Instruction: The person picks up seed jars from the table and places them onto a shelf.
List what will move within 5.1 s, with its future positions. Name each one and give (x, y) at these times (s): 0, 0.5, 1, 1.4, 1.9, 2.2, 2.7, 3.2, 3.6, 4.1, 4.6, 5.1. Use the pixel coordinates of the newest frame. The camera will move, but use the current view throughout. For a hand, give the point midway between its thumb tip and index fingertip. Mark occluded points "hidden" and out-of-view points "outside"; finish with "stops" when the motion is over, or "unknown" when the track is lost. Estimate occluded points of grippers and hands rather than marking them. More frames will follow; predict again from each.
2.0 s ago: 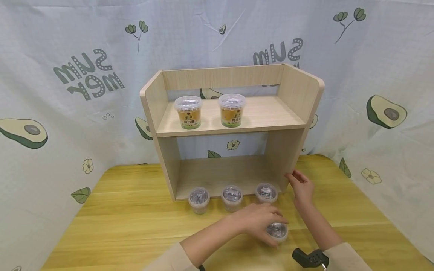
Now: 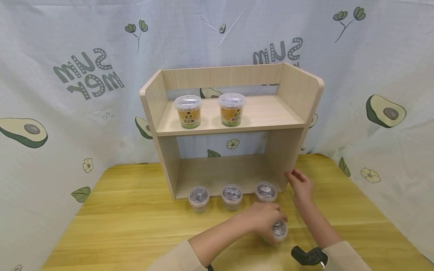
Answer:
seed jar with yellow label: (277, 232) (277, 232) (277, 232) (276, 231) (271, 232) (268, 228) (262, 211) (256, 203) (253, 194) (252, 189) (254, 184) (258, 180)
left hand: (290, 236) (291, 235) (290, 235) (290, 234) (286, 235) (283, 231) (277, 214) (270, 205) (267, 197) (265, 192) (269, 188) (272, 183)

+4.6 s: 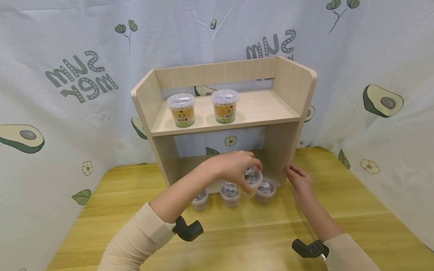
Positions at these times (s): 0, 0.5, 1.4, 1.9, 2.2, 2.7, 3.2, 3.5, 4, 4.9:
seed jar with yellow label: (250, 181) (254, 177) (260, 165) (264, 150) (266, 142) (269, 127) (272, 110) (272, 105) stops
left hand: (265, 184) (268, 179) (275, 166) (280, 148) (283, 139) (287, 122) (291, 104) (291, 98) (290, 95) (289, 94)

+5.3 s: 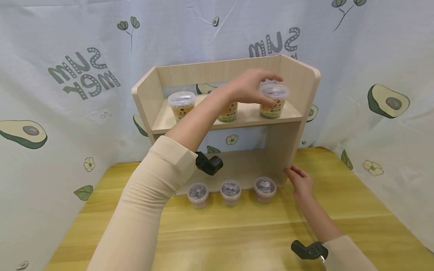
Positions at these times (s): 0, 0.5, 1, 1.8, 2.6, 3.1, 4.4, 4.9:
left hand: (288, 92) (282, 91) (275, 105) (273, 128) (250, 155) (232, 169) (210, 184) (210, 188)

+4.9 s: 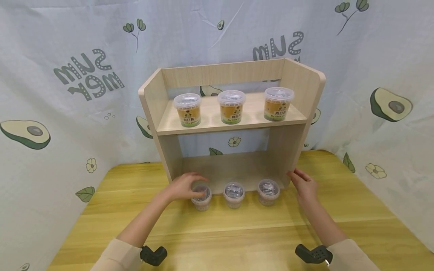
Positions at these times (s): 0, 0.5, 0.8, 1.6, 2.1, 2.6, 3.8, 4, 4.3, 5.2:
small seed jar with pink label: (201, 198) (201, 198) (202, 199) (202, 199) (202, 199) (200, 200) (199, 192) (198, 191) (198, 189) (195, 181)
left hand: (214, 190) (215, 195) (216, 194) (217, 200) (217, 200) (215, 201) (214, 194) (213, 192) (212, 190) (209, 182)

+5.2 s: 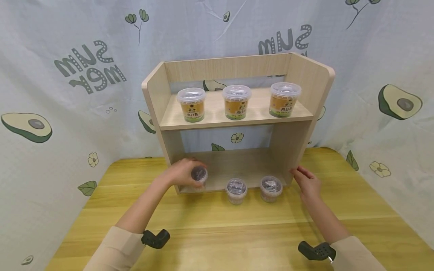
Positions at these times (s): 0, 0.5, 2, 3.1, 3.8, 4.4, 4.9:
left hand: (212, 179) (211, 176) (210, 172) (216, 168) (233, 174) (241, 174) (250, 180)

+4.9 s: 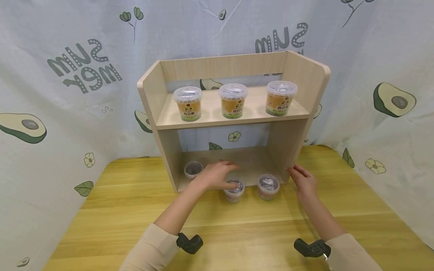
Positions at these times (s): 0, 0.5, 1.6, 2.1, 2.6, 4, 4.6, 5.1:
small seed jar with pink label: (234, 190) (235, 191) (235, 191) (236, 191) (235, 191) (233, 184) (234, 171) (232, 168)
left hand: (247, 179) (250, 189) (250, 190) (250, 190) (250, 190) (249, 184) (250, 171) (248, 168)

